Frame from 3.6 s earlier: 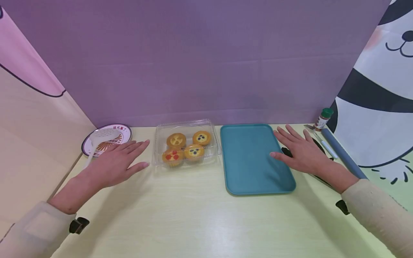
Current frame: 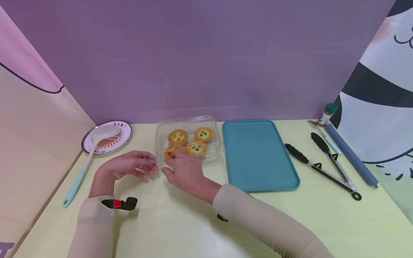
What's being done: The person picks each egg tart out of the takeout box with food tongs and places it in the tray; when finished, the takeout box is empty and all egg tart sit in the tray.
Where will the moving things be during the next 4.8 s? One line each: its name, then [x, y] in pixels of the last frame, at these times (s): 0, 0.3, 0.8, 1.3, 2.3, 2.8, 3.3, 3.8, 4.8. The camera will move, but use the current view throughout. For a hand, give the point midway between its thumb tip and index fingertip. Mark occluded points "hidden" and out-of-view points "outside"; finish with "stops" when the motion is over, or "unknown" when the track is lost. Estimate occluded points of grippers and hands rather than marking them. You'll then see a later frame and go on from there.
right hand: [159, 165] [156, 165] [156, 165] [154, 163] [154, 163] [154, 162] [155, 158] [156, 154] [152, 145]

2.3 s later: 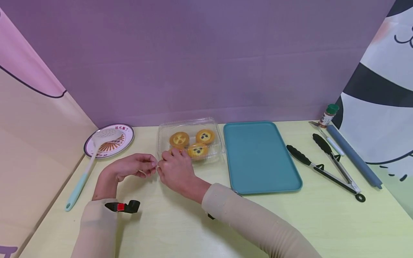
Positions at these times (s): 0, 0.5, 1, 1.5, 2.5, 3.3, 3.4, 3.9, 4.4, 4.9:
clear plastic hinged takeout box: [190, 143] [190, 143] [190, 142] [190, 142] [190, 141] [191, 139] [191, 140] [191, 139] [191, 139] [192, 133]
right hand: [155, 166] [155, 164] [156, 161] [158, 156] [153, 147] [154, 133] [154, 132] [155, 127] [157, 123] [148, 111]

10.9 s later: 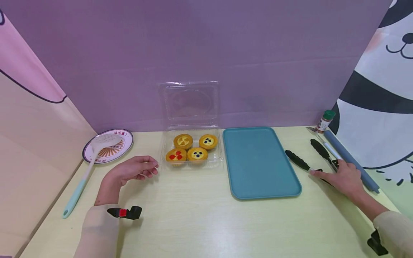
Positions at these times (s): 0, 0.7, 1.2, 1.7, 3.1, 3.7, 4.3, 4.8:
black-tipped metal food tongs: [327, 172] [328, 172] [327, 168] [321, 152] [272, 131] [260, 136] [247, 134] [238, 136]
right hand: [317, 167] [316, 164] [314, 160] [308, 144] [260, 131] [245, 132] [234, 131] [224, 131]

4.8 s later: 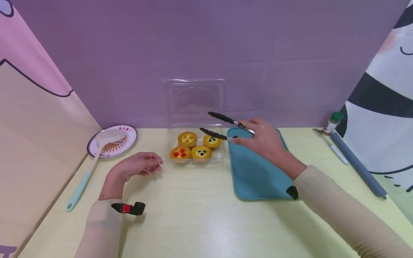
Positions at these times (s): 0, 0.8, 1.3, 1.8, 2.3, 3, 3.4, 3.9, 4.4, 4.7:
black-tipped metal food tongs: [243, 135] [232, 137] [228, 136] [223, 134] [219, 132] [217, 135] stops
right hand: [229, 131] [218, 134] [214, 134] [209, 132] [205, 131] stops

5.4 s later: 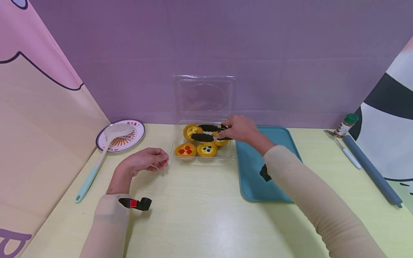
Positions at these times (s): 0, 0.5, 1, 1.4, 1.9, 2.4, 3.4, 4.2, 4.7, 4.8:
black-tipped metal food tongs: [226, 133] [228, 133] [228, 131] [230, 130] [241, 127] [260, 127] [283, 134] [280, 143] stops
egg tart with yellow fruit topping: [193, 132] [193, 131] [193, 128] [194, 125] [204, 120] [223, 118] [249, 124] [248, 135] stops
right hand: [212, 130] [214, 130] [216, 128] [218, 127] [231, 124] [251, 123] [275, 131] [272, 139] stops

